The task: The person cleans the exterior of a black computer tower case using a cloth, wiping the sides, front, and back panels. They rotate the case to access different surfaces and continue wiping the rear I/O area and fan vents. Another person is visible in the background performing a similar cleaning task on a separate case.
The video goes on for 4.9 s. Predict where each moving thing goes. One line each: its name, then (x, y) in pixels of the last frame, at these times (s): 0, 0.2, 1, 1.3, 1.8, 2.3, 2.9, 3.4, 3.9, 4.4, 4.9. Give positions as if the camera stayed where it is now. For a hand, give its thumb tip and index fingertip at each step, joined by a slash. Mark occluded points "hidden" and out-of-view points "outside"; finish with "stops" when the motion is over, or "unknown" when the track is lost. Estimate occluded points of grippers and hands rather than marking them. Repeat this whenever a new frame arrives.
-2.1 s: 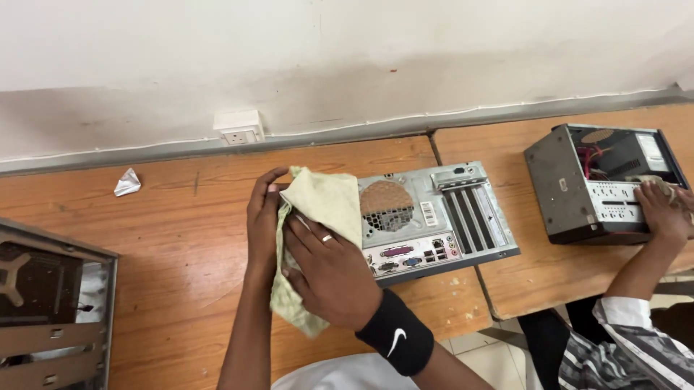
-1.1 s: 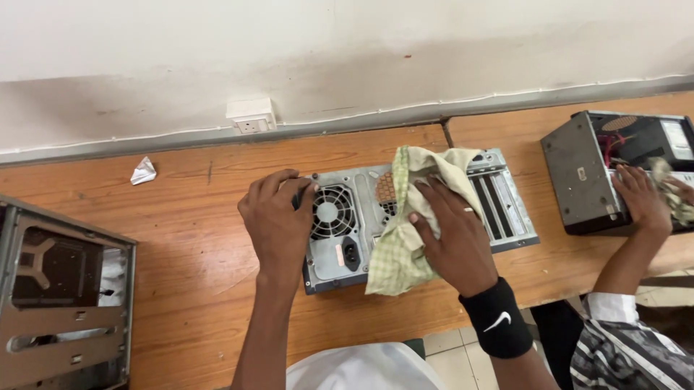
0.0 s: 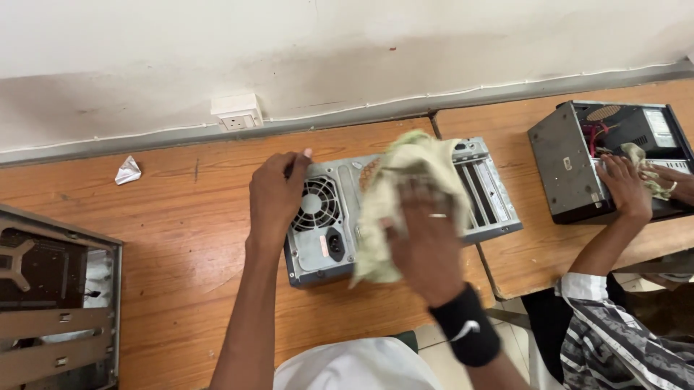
pale green checked cloth: (408, 197) (336, 195) (339, 200) (407, 187) (353, 203) (405, 197) (449, 195) (478, 193) (490, 159) (504, 161) (436, 197)
left hand: (306, 149)/(305, 162) (310, 159)/(307, 157) (314, 156)/(305, 159) (316, 155)/(308, 162) stops
right hand: (385, 223)/(396, 195) (289, 257)/(296, 212) (299, 259)/(304, 214) (390, 204)/(399, 169) (327, 219)/(327, 181) (394, 232)/(395, 191) (435, 217)/(451, 182) (466, 216)/(484, 186) (503, 146)/(496, 147) (529, 165)/(498, 171) (384, 254)/(383, 220)

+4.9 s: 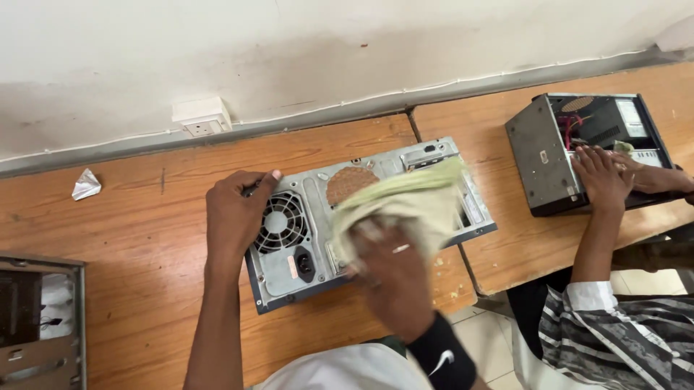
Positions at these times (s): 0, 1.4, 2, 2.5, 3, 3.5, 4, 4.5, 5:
pale green checked cloth: (403, 208) (409, 200) (388, 205) (466, 191) (320, 224) (401, 191) (338, 207) (326, 216) (352, 202)
right hand: (351, 269)/(349, 235) (411, 236)/(412, 227) (349, 257)/(357, 248) (453, 218)/(458, 195) (283, 299)/(282, 254) (373, 230)/(388, 192) (320, 231)/(325, 195) (298, 265)/(295, 223) (314, 239)/(329, 193)

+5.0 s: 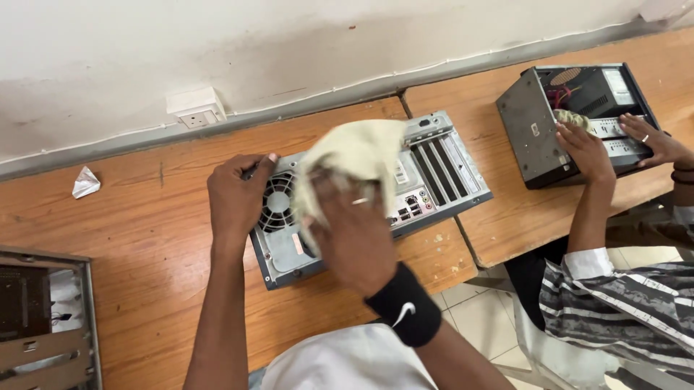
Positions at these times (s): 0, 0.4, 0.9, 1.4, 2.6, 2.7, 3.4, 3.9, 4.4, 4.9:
pale green checked cloth: (349, 173) (398, 166) (326, 191) (328, 159) (301, 215) (296, 211) (322, 207) (322, 194) (287, 221) (276, 220)
left hand: (274, 156)/(269, 159) (273, 157)/(268, 160) (272, 154)/(268, 159) (263, 151)/(265, 159) (248, 147)/(274, 159) (245, 147)/(274, 159) (237, 156)/(260, 168) (235, 157)/(258, 170) (234, 161)/(254, 177) (225, 157)/(245, 171)
right hand: (314, 212)/(326, 166) (384, 204)/(402, 165) (289, 272)/(279, 230) (306, 174)/(317, 144) (262, 271)/(274, 225) (254, 254)/(268, 207) (306, 237)/(306, 204) (274, 251)/(280, 203) (280, 316)/(262, 286) (277, 310)/(254, 273)

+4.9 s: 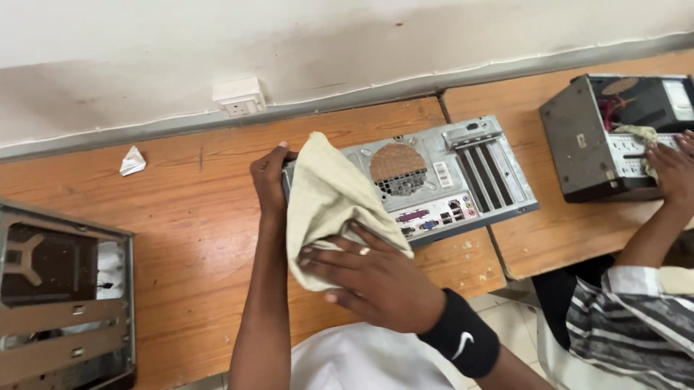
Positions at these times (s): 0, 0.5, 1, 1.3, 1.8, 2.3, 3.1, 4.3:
pale green checked cloth: (334, 211) (399, 203) (450, 190) (412, 196) (433, 193) (402, 185) (432, 182) (366, 192)
black computer tower case with grey rear panel: (407, 193) (409, 203) (409, 201) (406, 204) (409, 202) (420, 195) (415, 197) (415, 201)
left hand: (283, 144)/(300, 160) (288, 146)/(309, 161) (287, 145)/(303, 161) (286, 146)/(307, 163) (288, 147)/(307, 162) (312, 118)/(327, 137) (297, 126)/(315, 142) (329, 132)/(324, 126)
right hand: (328, 298)/(309, 259) (360, 269)/(358, 235) (429, 221)/(431, 187) (355, 250)/(358, 207) (398, 186)/(408, 145) (370, 196)/(375, 153) (399, 165)/(417, 129) (338, 266)/(325, 228)

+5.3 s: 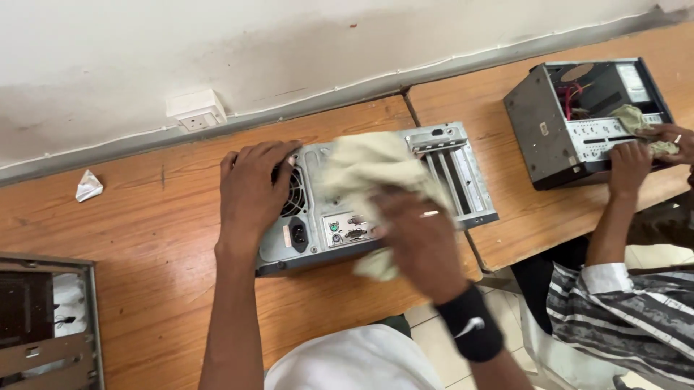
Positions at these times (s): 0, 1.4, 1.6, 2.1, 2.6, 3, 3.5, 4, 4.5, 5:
pale green checked cloth: (382, 186) (437, 178) (451, 179) (463, 181) (441, 176) (465, 157) (354, 161) (421, 147) (444, 126) (430, 197)
left hand: (291, 160)/(297, 143) (292, 162)/(298, 146) (298, 166)/(298, 145) (298, 167)/(299, 144) (297, 169)/(297, 148) (298, 168)/(298, 145) (285, 175)/(291, 145) (297, 169)/(296, 145) stops
right hand: (386, 227)/(374, 204) (414, 206)/(425, 169) (443, 235)/(439, 194) (493, 120)/(495, 105) (441, 203)/(447, 173) (491, 113)/(486, 98) (302, 202)/(294, 170) (378, 152)/(371, 129) (461, 150)/(455, 130) (407, 232)/(412, 205)

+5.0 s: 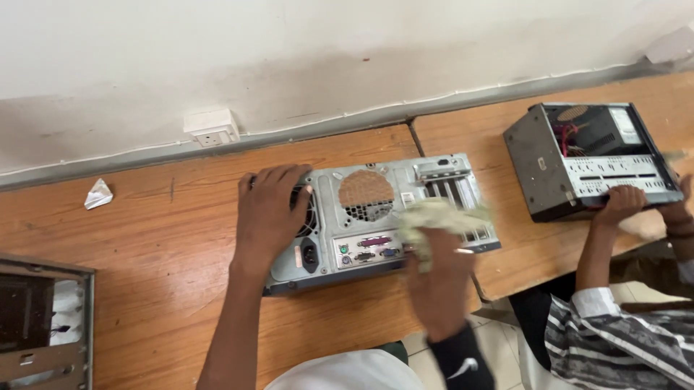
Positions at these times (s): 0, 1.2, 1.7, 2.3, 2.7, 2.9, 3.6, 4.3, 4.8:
pale green checked cloth: (436, 222) (330, 218) (442, 196) (436, 199) (353, 218) (336, 215) (453, 199) (402, 224) (464, 175)
right hand: (413, 256)/(418, 229) (340, 276)/(310, 244) (445, 246)/(448, 213) (459, 243)/(461, 205) (349, 270)/(328, 238) (344, 270)/(314, 238) (433, 226)/(445, 201) (382, 240)/(365, 208) (500, 217)/(492, 192)

